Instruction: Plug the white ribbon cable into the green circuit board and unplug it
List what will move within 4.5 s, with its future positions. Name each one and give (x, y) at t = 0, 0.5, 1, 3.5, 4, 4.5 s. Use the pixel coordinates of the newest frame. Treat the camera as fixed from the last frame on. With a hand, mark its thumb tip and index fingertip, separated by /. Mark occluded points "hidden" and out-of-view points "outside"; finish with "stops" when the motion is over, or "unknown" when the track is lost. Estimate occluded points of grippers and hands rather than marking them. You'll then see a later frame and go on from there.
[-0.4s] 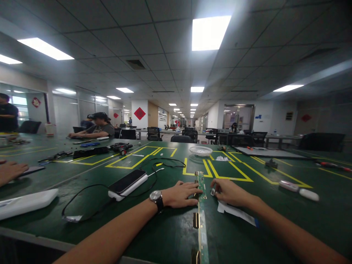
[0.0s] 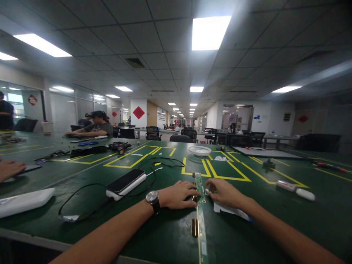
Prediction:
long green circuit board: (200, 219) (201, 218) (201, 219) (203, 187) (202, 188) (198, 189)
left hand: (198, 207)/(203, 196) (198, 207)/(203, 197) (197, 207)/(204, 197) (191, 185)/(189, 183) stops

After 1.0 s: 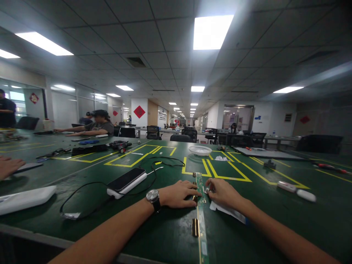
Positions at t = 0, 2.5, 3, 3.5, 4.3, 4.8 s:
long green circuit board: (201, 219) (203, 187) (203, 188) (198, 189) (199, 202) (200, 210)
white ribbon cable with blue tip: (224, 209) hidden hidden hidden (223, 209) (232, 216)
left hand: (197, 207)/(204, 197) (191, 185)/(190, 183) (191, 185)/(190, 183) (190, 184)/(190, 182) (197, 201)/(200, 189) (197, 201)/(200, 190)

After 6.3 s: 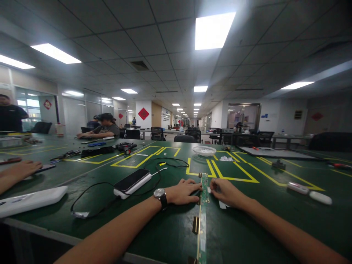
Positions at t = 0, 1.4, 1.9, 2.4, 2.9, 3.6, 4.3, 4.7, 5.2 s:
long green circuit board: (203, 218) (204, 208) (208, 188) (209, 188) (209, 189) (203, 213) (205, 218) stops
white ribbon cable with blue tip: (224, 205) (229, 212) (229, 212) (229, 212) (229, 212) (238, 215) (236, 213) (232, 211) (228, 209)
left hand: (200, 201)/(206, 192) (197, 188)/(202, 182) (195, 186)/(197, 183) (196, 189)/(197, 185) (195, 187)/(197, 181) (203, 202)/(206, 191) (203, 204)/(206, 193) stops
right hand: (214, 191)/(213, 192) (211, 188)/(202, 187) (223, 184)/(220, 186) (216, 189)/(218, 186) (219, 188)/(214, 186) (219, 193)/(220, 190) (219, 196)/(214, 194) (215, 196)/(211, 195) (213, 194)/(211, 194)

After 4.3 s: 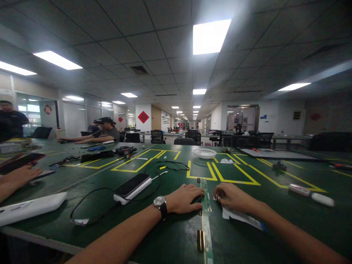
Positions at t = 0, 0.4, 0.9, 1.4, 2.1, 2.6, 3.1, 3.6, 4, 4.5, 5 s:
long green circuit board: (207, 223) (207, 222) (206, 222) (205, 220) (209, 190) (214, 189) (214, 190) (206, 194) (211, 212) (212, 215) (212, 216)
white ribbon cable with blue tip: (238, 217) (233, 216) (229, 214) (227, 212) (242, 219) stops
left hand: (205, 208)/(207, 197) (205, 208)/(208, 198) (204, 208)/(208, 198) (203, 207)/(208, 198) (195, 183)/(198, 181) (198, 194)/(200, 190) (198, 199)/(201, 192) (195, 188)/(197, 184) (196, 194)/(201, 189) (202, 207)/(208, 198) (203, 208)/(209, 200)
right hand: (221, 200)/(215, 198) (216, 199)/(212, 199) (214, 198)/(212, 198) (213, 197)/(213, 196) (234, 190)/(226, 188) (220, 190)/(219, 189) (221, 192)/(218, 189) unknown

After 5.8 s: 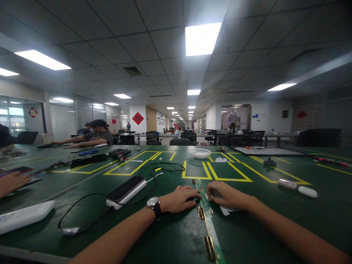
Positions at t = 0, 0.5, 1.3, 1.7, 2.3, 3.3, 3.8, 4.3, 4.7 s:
long green circuit board: (207, 216) (206, 216) (201, 193) (206, 191) (206, 191) (207, 192) (196, 200) (199, 197) (216, 182)
white ribbon cable with blue tip: (227, 210) (239, 209) stops
left hand: (196, 205)/(204, 199) (193, 198)/(201, 190) (187, 188)/(193, 185) (189, 192)/(195, 188) (190, 198)/(195, 195) (191, 198)/(195, 195) (189, 190)/(193, 187) (189, 190)/(192, 188) (187, 184)/(189, 182)
right hand: (211, 199)/(209, 197) (212, 195)/(205, 193) (219, 185)/(218, 183) (212, 189)/(211, 185) (209, 192)/(209, 183) (218, 182)/(217, 182) (219, 186)/(216, 186) (220, 182)/(220, 185) (230, 182)/(233, 186)

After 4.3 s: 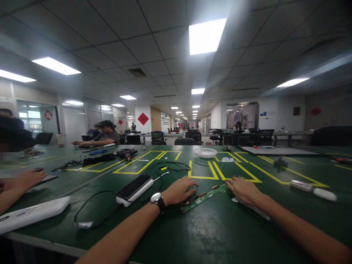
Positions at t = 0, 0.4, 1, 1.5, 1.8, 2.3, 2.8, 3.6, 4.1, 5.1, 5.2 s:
long green circuit board: (206, 197) (223, 182) (225, 184) (215, 187) (201, 214) (200, 221) (202, 222) (207, 225) (207, 226) (206, 214) (204, 202)
white ribbon cable with blue tip: (251, 207) (251, 207) (251, 207) (251, 207) (251, 207) (249, 204) (252, 208) (231, 215) (226, 214) (237, 208) (237, 208)
left hand: (196, 190)/(199, 187) (193, 183)/(195, 182) (193, 186)/(195, 183) (193, 185)/(195, 183) (196, 190)/(199, 184) (205, 209)/(210, 194) (202, 202)/(205, 190) (208, 211)/(206, 193) (207, 211)/(207, 194) (196, 185)/(199, 180) (196, 186)/(199, 181)
right hand: (227, 183)/(227, 185) (237, 182)/(240, 186) (233, 184)/(239, 184) (227, 183)/(226, 185) (213, 197)/(205, 193) (242, 186)/(241, 187) (233, 190)/(229, 189) (212, 199)/(211, 198) (212, 199)/(210, 198) (217, 191)/(208, 192) (226, 186)/(219, 188)

